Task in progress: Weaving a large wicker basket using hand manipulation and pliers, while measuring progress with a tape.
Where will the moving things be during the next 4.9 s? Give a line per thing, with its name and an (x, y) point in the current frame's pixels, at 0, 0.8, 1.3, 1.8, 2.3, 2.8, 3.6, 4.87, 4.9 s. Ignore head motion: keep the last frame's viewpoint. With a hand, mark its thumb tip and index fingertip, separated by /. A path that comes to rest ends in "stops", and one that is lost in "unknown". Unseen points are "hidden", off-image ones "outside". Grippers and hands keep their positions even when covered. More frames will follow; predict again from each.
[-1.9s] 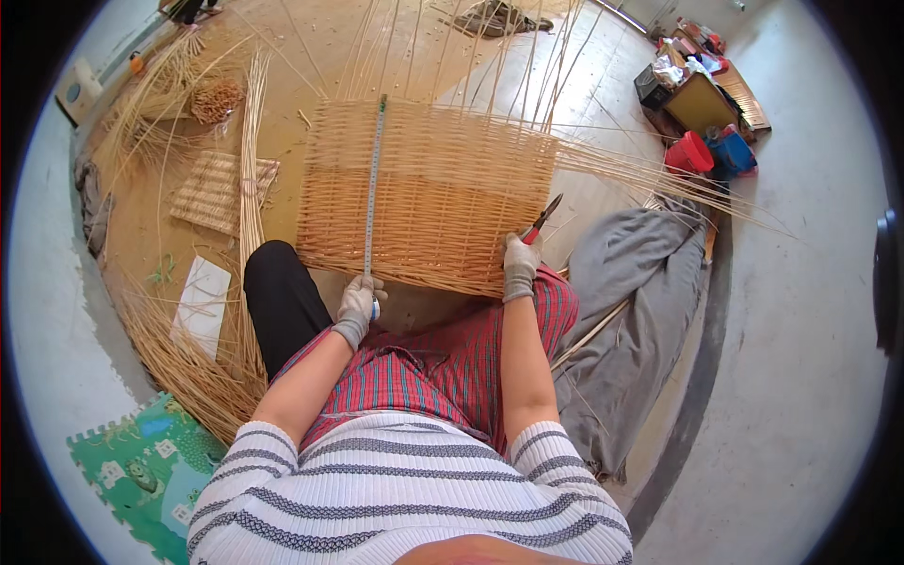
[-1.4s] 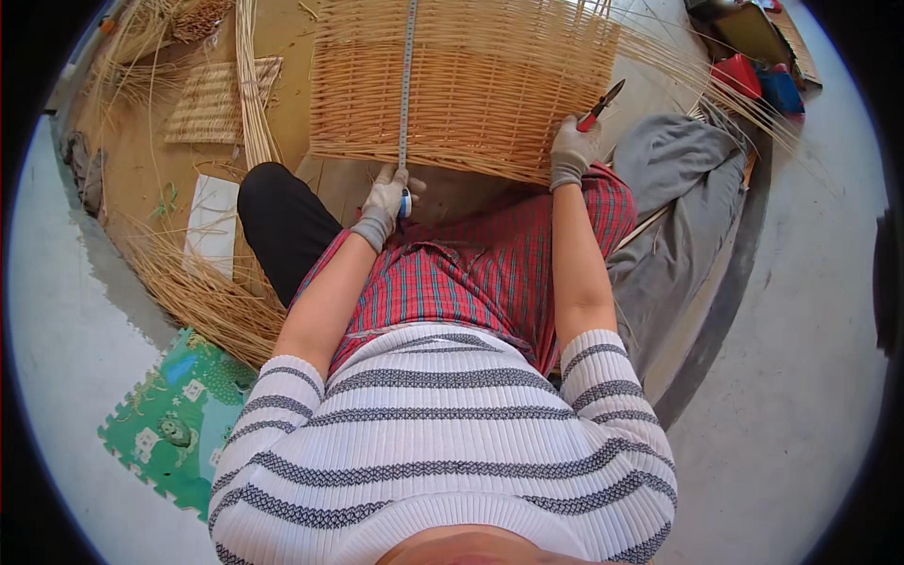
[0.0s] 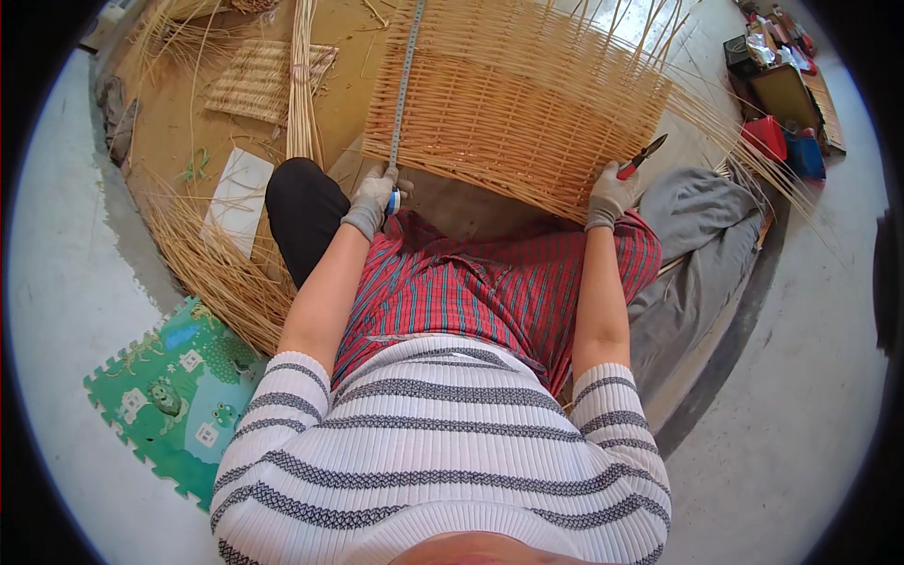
large wicker basket: (516, 106) (500, 165) (503, 153) (475, 141) (475, 141) (501, 135) (501, 144) (483, 155) (483, 155)
blue tape measure: (393, 202) hidden hidden hidden hidden hidden hidden (371, 153) (371, 154)
red-handled cutting pliers: (637, 160) (560, 217) (404, 133) (414, 160) (405, 264) (275, 245) (296, 258) (527, 118) (516, 118)
thin wicker strand offcut: hidden (219, 144) (311, 228) (286, 183) hidden hidden hidden hidden hidden
left hand: (395, 166)/(398, 166) (365, 172)/(355, 164) (347, 143)/(340, 136) (313, 159)/(304, 148) (301, 205)/(295, 191) (356, 121)/(370, 101) (372, 131)/(362, 103) (378, 104)/(365, 104) (372, 110)/(361, 109)
right hand: (615, 162)/(628, 166) (537, 218)/(562, 204) (411, 172)/(432, 108) (421, 186)/(431, 142) (398, 224)/(388, 206) (295, 201)/(259, 182) (317, 226)/(290, 205) (505, 149)/(520, 125) (507, 153)/(524, 126)

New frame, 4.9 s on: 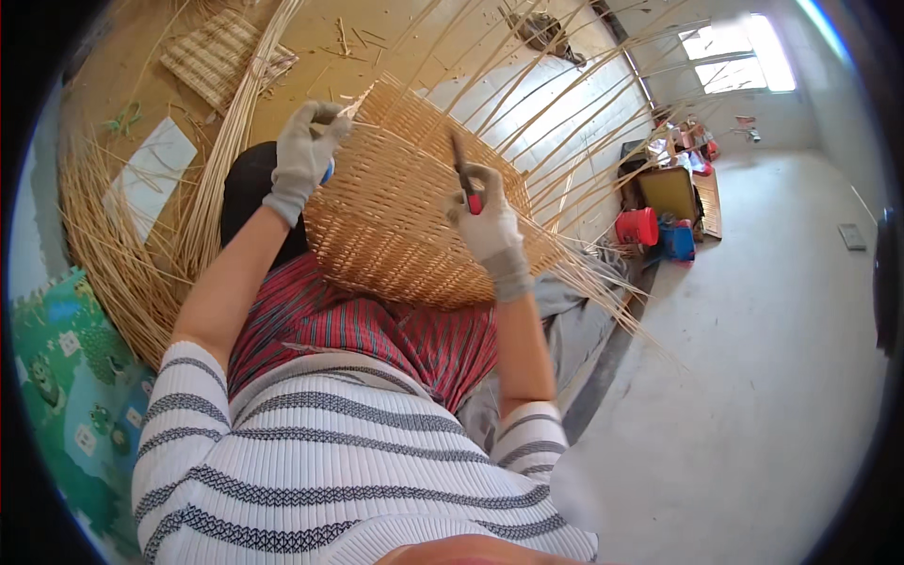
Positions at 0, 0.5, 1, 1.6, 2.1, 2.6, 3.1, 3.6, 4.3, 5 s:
large wicker basket: (424, 201) (435, 207) (435, 207) (431, 203) (451, 202) (446, 199) (446, 199) (431, 186) (433, 170) (433, 172)
blue tape measure: (328, 169) hidden hidden hidden (247, 143) (261, 310) (345, 289) (358, 222) (333, 253) (327, 264)
red-handled cutting pliers: (465, 178) (439, 134) (428, 133) (504, 186) (440, 267) (341, 254) (503, 262) (518, 264) (522, 243) (528, 243)
left hand: (348, 130)/(336, 125) (454, 189)/(455, 177) (455, 184)/(461, 179) (353, 151)/(361, 119) (271, 86)/(272, 79) (291, 269)/(280, 215) (369, 295)/(360, 289) (366, 182)/(371, 200) (342, 212)/(348, 224) (336, 228)/(340, 237)
right hand: (450, 204)/(466, 186) (455, 163)/(469, 122) (442, 152)/(458, 123) (490, 209)/(499, 201) (427, 282)/(423, 284) (319, 285)/(316, 282) (483, 254)/(476, 255) (508, 248)/(502, 251) (512, 233)/(510, 235) (518, 231)/(513, 234)

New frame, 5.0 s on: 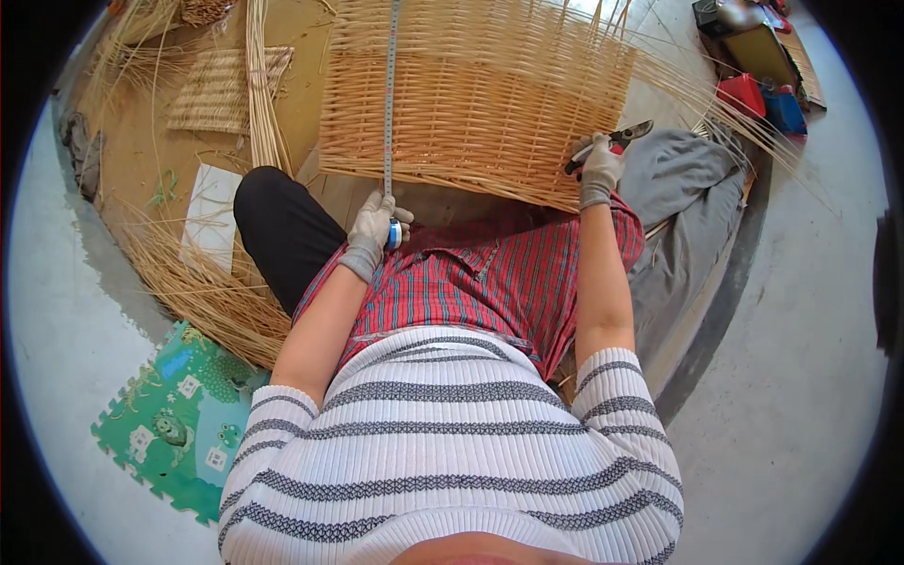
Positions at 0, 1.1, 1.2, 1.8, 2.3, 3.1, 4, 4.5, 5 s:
large wicker basket: (473, 96) (475, 107) (476, 105) (474, 104) (477, 103) (475, 105) (473, 135) (462, 139) (452, 154)
blue tape measure: (394, 233) (416, 231) (417, 230) (433, 242) (444, 247) (443, 242) (451, 244) hidden hidden
red-handled cutting pliers: (614, 143) (614, 152) (615, 152) (608, 156) (613, 155) (612, 154) (601, 201) (468, 207) (413, 61)
left hand: (390, 195)/(399, 200) (420, 196)/(425, 202) (420, 195)/(426, 202) (437, 205)/(448, 212) (447, 209)/(456, 218) (448, 207)/(456, 214) (455, 207)/(459, 219) (452, 191)/(449, 189) (345, 103)/(320, 72)
right hand: (598, 131)/(594, 136) (598, 142)/(594, 147) (598, 142)/(595, 147) (594, 147)/(596, 150) (595, 144)/(595, 150) (593, 142)/(589, 148) (583, 191)/(596, 188) (475, 244)/(488, 186) (417, 91)/(453, 48)

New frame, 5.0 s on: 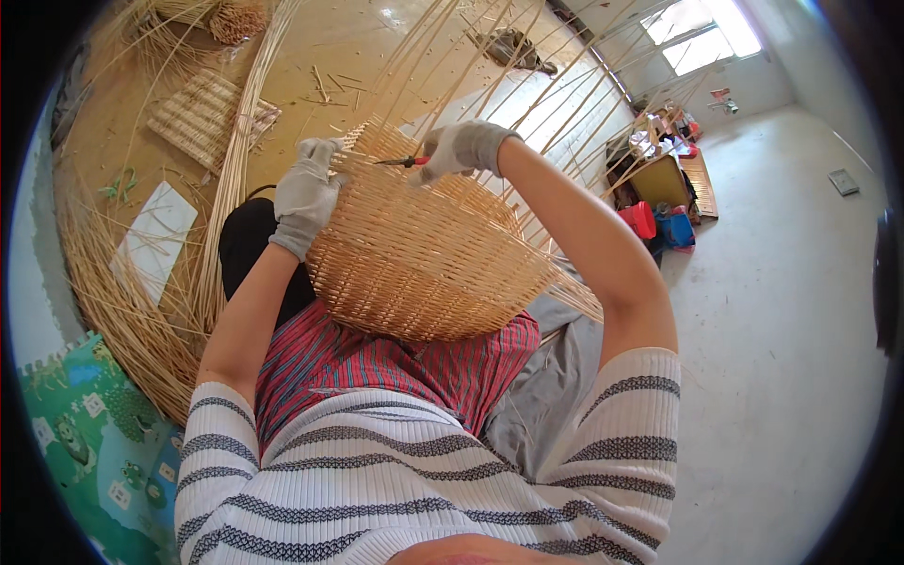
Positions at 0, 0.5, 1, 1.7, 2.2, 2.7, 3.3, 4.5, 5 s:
large wicker basket: (427, 237) (425, 236) (426, 237) (426, 236) (446, 237) (446, 237) (446, 237) (430, 203) (432, 208)
blue tape measure: hidden hidden hidden hidden hidden hidden (373, 298) (362, 306) (378, 326)
red-handled cutting pliers: (407, 161) (399, 158) (436, 181) (464, 235) (416, 325) (356, 287) (539, 298) (506, 249) (502, 258)
left hand: (340, 177)/(334, 142) (339, 174)/(335, 142) (364, 158)/(374, 152) (398, 182)/(406, 173) (115, 313)/(105, 318) (381, 307)/(373, 258) (395, 282)/(394, 288) (363, 272)/(366, 279) (382, 292)/(388, 299)
right hand: (408, 185)/(433, 160) (399, 179)/(436, 167) (452, 209)/(463, 174) (486, 270)/(476, 236) (428, 363)/(420, 343) (353, 320)/(348, 303) (525, 286)/(514, 284) (489, 246)/(487, 250) (480, 258)/(495, 252)

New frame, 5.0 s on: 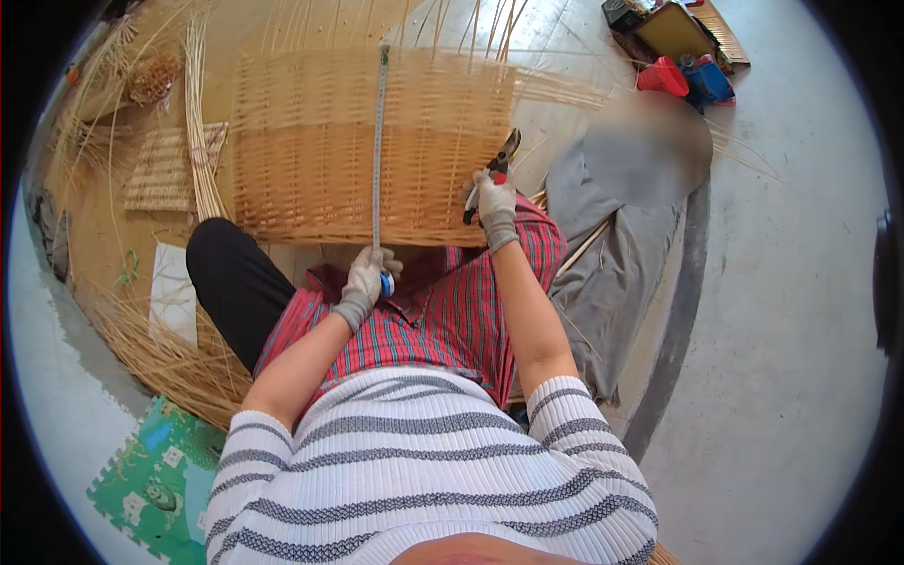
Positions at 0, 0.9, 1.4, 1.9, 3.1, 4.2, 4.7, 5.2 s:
large wicker basket: (373, 148) (368, 148) (366, 144) (368, 148) (353, 186) (343, 181) (348, 172) (360, 177)
blue tape measure: (386, 284) (383, 279) (393, 282) (408, 279) hidden hidden hidden hidden
red-handled cutting pliers: (499, 164) (496, 164) (494, 159) (494, 158) (462, 135) (414, 122) (401, 113) (404, 85)
left hand: (377, 248)/(387, 252) (375, 245)/(386, 249) (389, 245)/(401, 253) (405, 245)/(413, 247) (476, 198)/(467, 168) (489, 171)/(488, 159) (483, 154)/(491, 130) (519, 139)/(520, 121)
right hand: (472, 172)/(490, 159) (470, 172)/(490, 158) (469, 171)/(492, 154) (469, 170)/(490, 154) (475, 177)/(493, 129) (431, 145)/(451, 106) (407, 135)/(434, 94) (437, 131)/(458, 102)

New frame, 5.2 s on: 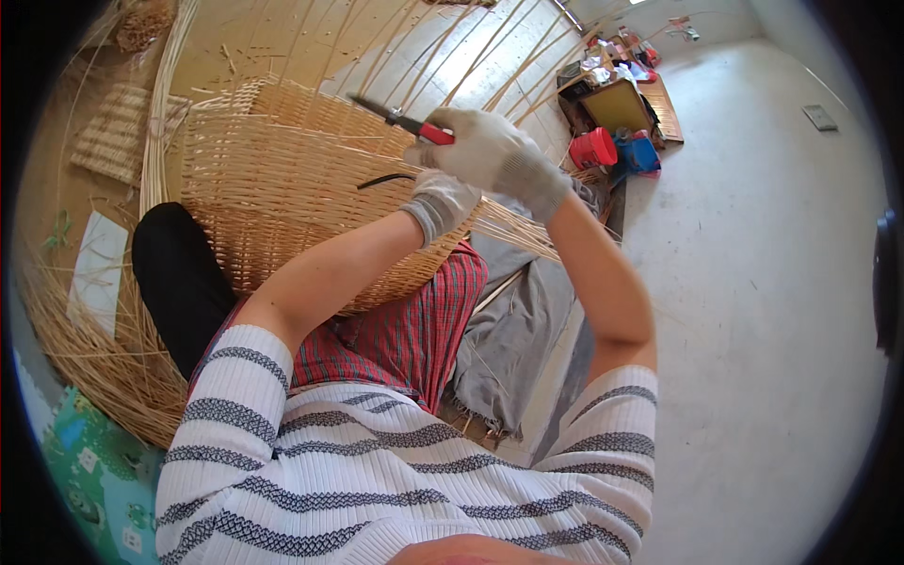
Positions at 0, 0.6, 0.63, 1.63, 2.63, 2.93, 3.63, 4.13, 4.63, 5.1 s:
large wicker basket: (322, 195) (331, 200) (331, 200) (331, 200) (331, 200) (313, 192) (321, 165) (331, 175) (343, 216) (329, 209)
blue tape measure: hidden hidden hidden hidden (336, 309) (398, 255) (393, 307) (387, 308) hidden hidden
red-handled cutting pliers: (408, 124) (479, 272) (476, 274) (382, 239) (477, 240) (439, 239) (446, 165) (448, 209) (496, 211) (461, 185)
left hand: (471, 191)/(476, 175) (402, 151)/(401, 149) (376, 136)/(376, 137) (203, 201)/(199, 180) (366, 282)/(364, 277) (418, 206)/(420, 227) (398, 273)/(404, 274) (395, 271)/(402, 281) (435, 277)/(432, 274) (491, 224)/(486, 224)
right hand: (428, 173)/(446, 151) (467, 300)/(450, 282) (463, 302)/(448, 286) (361, 259)/(355, 257) (442, 241)/(437, 239) (413, 245)/(421, 237) (426, 203)/(434, 186) (435, 216)/(451, 203) (515, 225)/(533, 208) (497, 177)/(489, 169)

